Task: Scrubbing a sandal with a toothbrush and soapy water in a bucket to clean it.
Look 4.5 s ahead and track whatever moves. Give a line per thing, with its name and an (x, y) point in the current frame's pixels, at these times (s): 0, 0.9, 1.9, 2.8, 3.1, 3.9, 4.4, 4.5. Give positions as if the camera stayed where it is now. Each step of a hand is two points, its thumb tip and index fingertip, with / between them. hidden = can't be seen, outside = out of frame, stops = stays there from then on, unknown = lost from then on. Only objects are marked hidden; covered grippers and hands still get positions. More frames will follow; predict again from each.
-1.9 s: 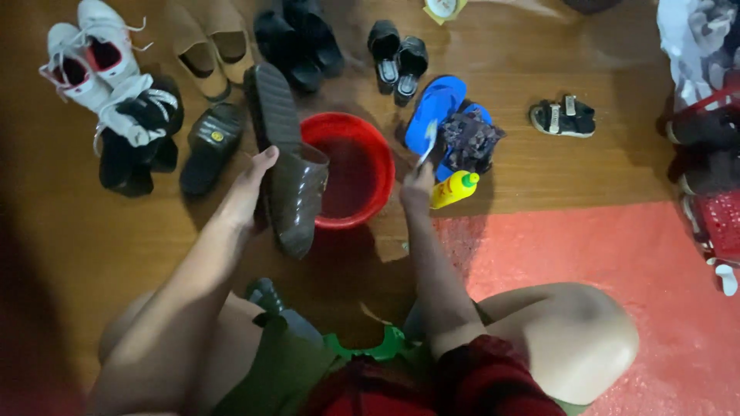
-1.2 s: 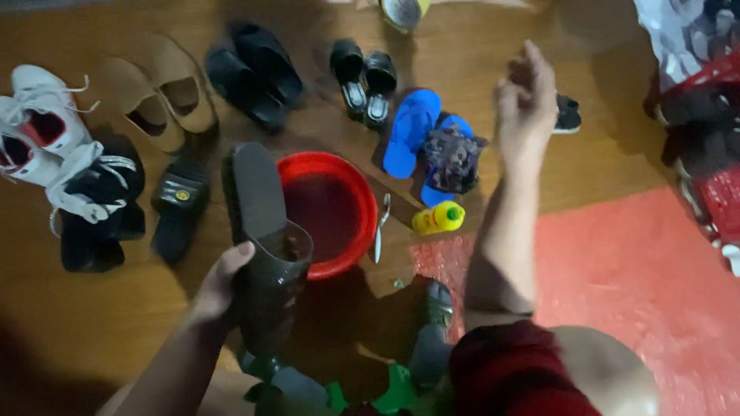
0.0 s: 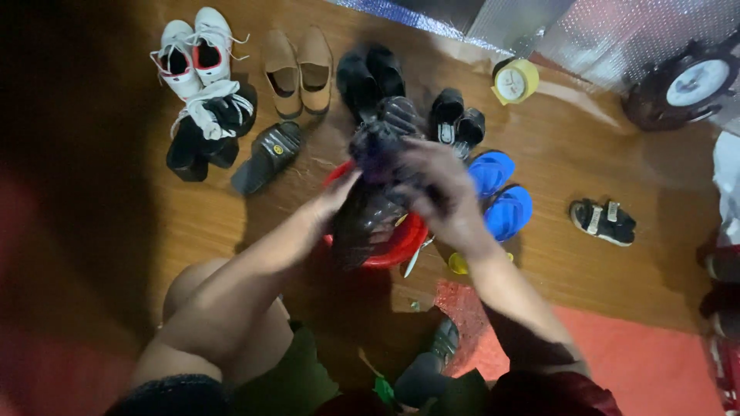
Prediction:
dark slide sandal with yellow badge: (372, 202) (357, 192) (345, 133) (341, 129) (347, 97) (359, 150) (345, 138) (353, 144)
dark patterned cloth: (387, 150) (440, 173) (358, 212) (365, 257) (361, 148) (419, 170) (383, 232) (416, 214)
left hand: (371, 172)/(377, 171) (338, 162)/(386, 177) (322, 108)/(332, 103) (324, 97)/(325, 96) (351, 124)/(352, 100) (333, 105)/(359, 128) (321, 95)/(350, 106) (338, 113)/(366, 122)
right hand: (402, 182)/(405, 152) (475, 148)/(466, 133) (313, 230)/(368, 183) (350, 228)/(366, 210) (343, 173)/(372, 139) (419, 140)/(411, 139) (409, 187)/(405, 188) (462, 158)/(462, 155)

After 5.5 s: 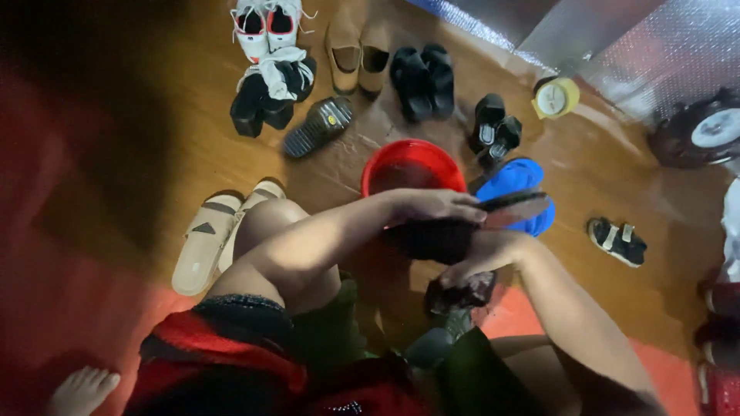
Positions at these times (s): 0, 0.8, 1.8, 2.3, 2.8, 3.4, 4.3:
dark slide sandal with yellow badge: (462, 225) (445, 195) (476, 205) (478, 197) (449, 195) (308, 118) (299, 107)
dark patterned cloth: (460, 289) (551, 146) (477, 251) (545, 246) (504, 251) (340, 230) hidden
left hand: (488, 228)/(490, 217) (454, 137)/(474, 177) (497, 196)/(502, 197) (464, 184)/(471, 196) (426, 128)/(437, 125) (326, 161)/(313, 151) (282, 146)/(282, 133)
right hand: (433, 284)/(451, 274) (615, 162)/(658, 111) (462, 272)/(461, 252) (535, 210)/(571, 139) (542, 195)/(542, 182) (346, 194)/(361, 189) (475, 314)/(468, 288)

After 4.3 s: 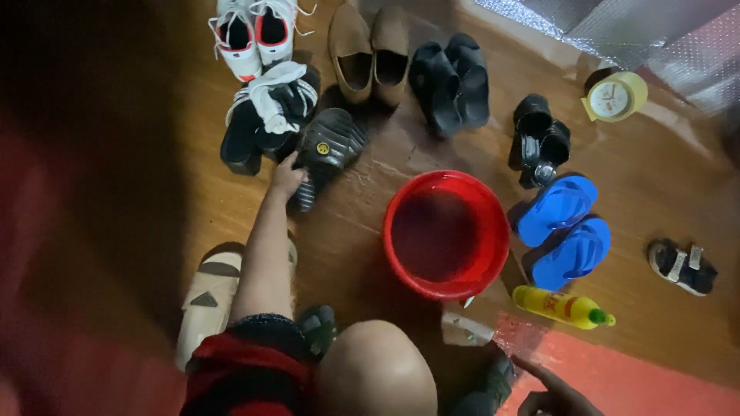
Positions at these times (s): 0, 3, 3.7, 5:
dark slide sandal with yellow badge: (324, 157) (353, 177) stops
beige slide sandal: (291, 254) (290, 251) (333, 239) (396, 208)
left hand: (304, 171)/(302, 152) (281, 251)/(284, 245) (299, 256)/(330, 229) (360, 192)/(423, 171)

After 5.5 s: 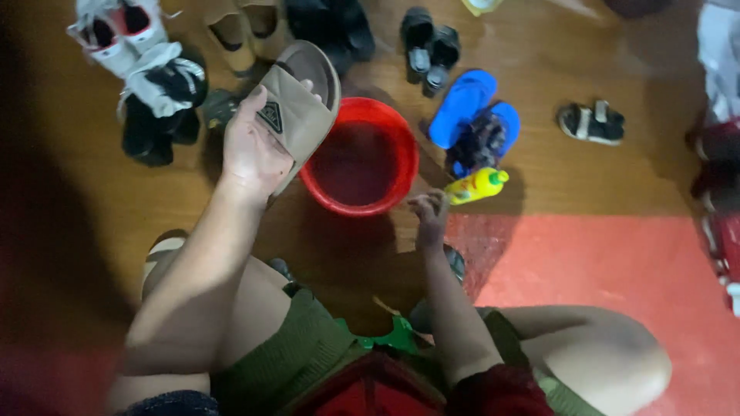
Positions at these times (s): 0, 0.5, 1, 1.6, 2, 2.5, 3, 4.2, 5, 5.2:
toothbrush: (419, 201) (558, 189) (500, 161) (506, 211) (448, 186) (538, 132) (563, 128) (515, 144) (498, 150) (500, 149)
beige slide sandal: (291, 116) (352, 131) (345, 139) (380, 134) (361, 125) (384, 126) (402, 127) (402, 160) stops
yellow dish soap bottle: (475, 186) (475, 186) (458, 157) (436, 183) (413, 158) (517, 116) (628, 82) (607, 79) (593, 83) (595, 81)
left hand: (260, 93)/(287, 77) (319, 109)/(352, 92) (425, 205)/(397, 158) (437, 195)/(422, 153) (440, 167)/(427, 137) (343, 96)/(415, 84) (369, 128)/(424, 112) (359, 116)/(459, 104) (363, 121)/(456, 106) (362, 124)/(461, 106)
right hand: (423, 203)/(429, 194) (525, 193)/(544, 184) (461, 167)/(478, 154) (433, 193)/(454, 178) (412, 198)/(442, 158) (528, 164)/(562, 108) (631, 83)/(616, 33) (574, 89)/(555, 60) (551, 100)/(541, 59) (555, 98)/(544, 61)

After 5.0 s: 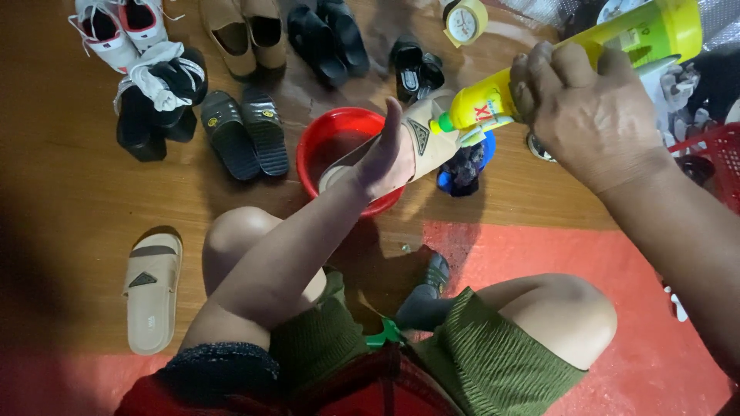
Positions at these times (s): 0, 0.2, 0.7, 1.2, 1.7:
right hand: (538, 88)/(531, 54) (541, 87)/(533, 56) (542, 85)/(532, 65) (546, 88)/(539, 70) (548, 76)/(547, 62)

